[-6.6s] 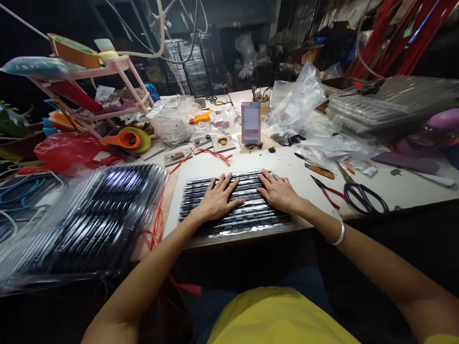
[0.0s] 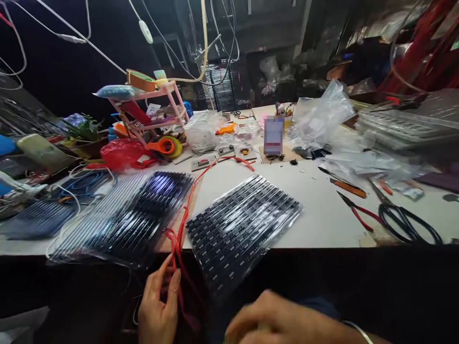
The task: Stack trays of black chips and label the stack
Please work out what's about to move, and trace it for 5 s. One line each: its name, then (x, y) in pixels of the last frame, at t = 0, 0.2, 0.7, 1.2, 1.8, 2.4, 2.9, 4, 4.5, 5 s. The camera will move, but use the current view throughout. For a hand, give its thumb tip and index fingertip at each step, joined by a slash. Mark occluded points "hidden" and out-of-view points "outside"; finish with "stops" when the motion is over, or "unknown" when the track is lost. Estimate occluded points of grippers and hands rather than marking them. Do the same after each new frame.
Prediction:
clear tray with rows of black chips: (240, 227) (238, 228) (261, 219) (258, 214) (258, 209) (258, 209) (258, 209) (266, 233) (275, 226) (268, 221)
clear ribbed plastic tray lid: (240, 225) (238, 226) (260, 218) (259, 214) (143, 208) (155, 213) stops
left hand: (181, 269)/(175, 253) (191, 263)/(185, 247) (214, 212)/(214, 201) (210, 213)/(209, 203) (130, 229)/(112, 227) (247, 218)/(242, 205) (202, 218)/(200, 209) (199, 246)/(194, 240) (208, 224)/(215, 220) (208, 221)/(213, 212)

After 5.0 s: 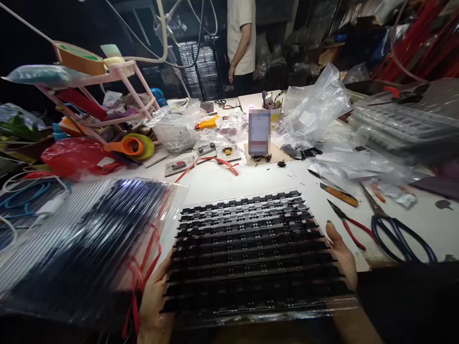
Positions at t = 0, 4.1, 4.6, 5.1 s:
clear tray with rows of black chips: (247, 256) (199, 238) (207, 236) (245, 241)
left hand: (174, 254)/(184, 237) (168, 262)/(178, 233) (172, 264)/(179, 234) (176, 257)/(175, 230)

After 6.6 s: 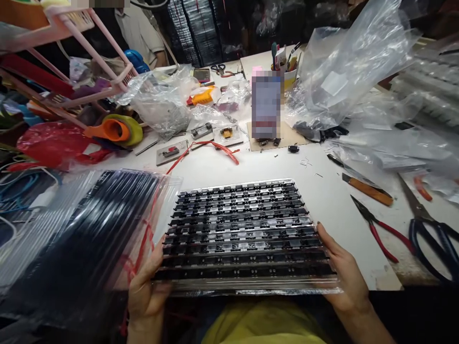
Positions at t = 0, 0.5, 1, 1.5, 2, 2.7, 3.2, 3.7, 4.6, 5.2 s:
clear tray with rows of black chips: (240, 232) (245, 243) (245, 238) (241, 238) (237, 232) (241, 228) (239, 230) (244, 232) (238, 230) (233, 227)
left hand: (161, 255)/(163, 229) (168, 256)/(172, 228) (160, 257)/(169, 231) (161, 265)/(166, 233) (161, 263)/(160, 234) (167, 263)/(165, 232) (164, 264)/(162, 233) (160, 267)/(162, 244) (168, 269)/(165, 248) (151, 265)/(159, 240)

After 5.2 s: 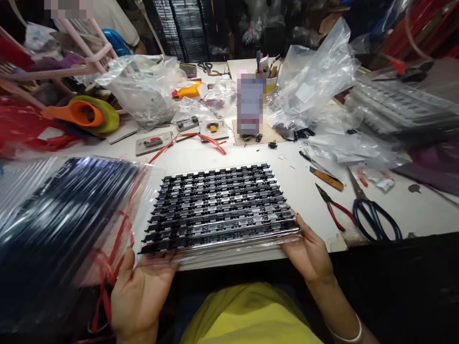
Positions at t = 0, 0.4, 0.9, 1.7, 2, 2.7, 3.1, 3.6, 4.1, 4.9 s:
left hand: (133, 250)/(141, 226) (136, 249)/(146, 224) (134, 250)/(149, 225) (129, 253)/(150, 240) (128, 254)/(151, 243) (128, 254)/(151, 241) (129, 253)/(155, 241) (135, 250)/(146, 225) (137, 251)/(148, 224) (126, 252)/(143, 227)
right hand: (296, 212)/(285, 201) (295, 213)/(284, 203) (297, 212)/(287, 202) (298, 218)/(293, 218) (296, 222)/(293, 226) (302, 219)/(289, 218) (302, 219)/(289, 221) (303, 217)/(284, 213) (301, 219)/(285, 229) (310, 219)/(288, 225)

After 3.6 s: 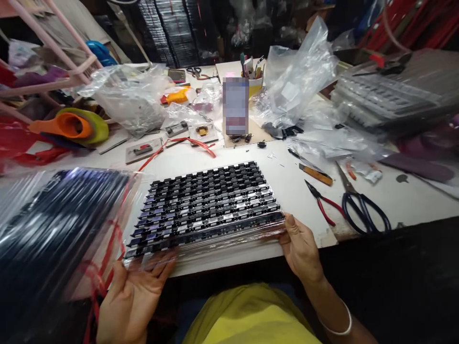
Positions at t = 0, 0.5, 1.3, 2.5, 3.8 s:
clear tray with rows of black chips: (207, 208) (206, 207) (208, 206) (215, 202) (216, 221)
left hand: (124, 259)/(136, 234) (126, 260)/(137, 232) (114, 262)/(130, 235) (104, 260)/(123, 253) (114, 247)/(131, 225)
right hand: (288, 216)/(271, 212) (286, 217)/(272, 229) (295, 217)/(274, 224) (298, 220)/(283, 222) (239, 304)/(229, 313)

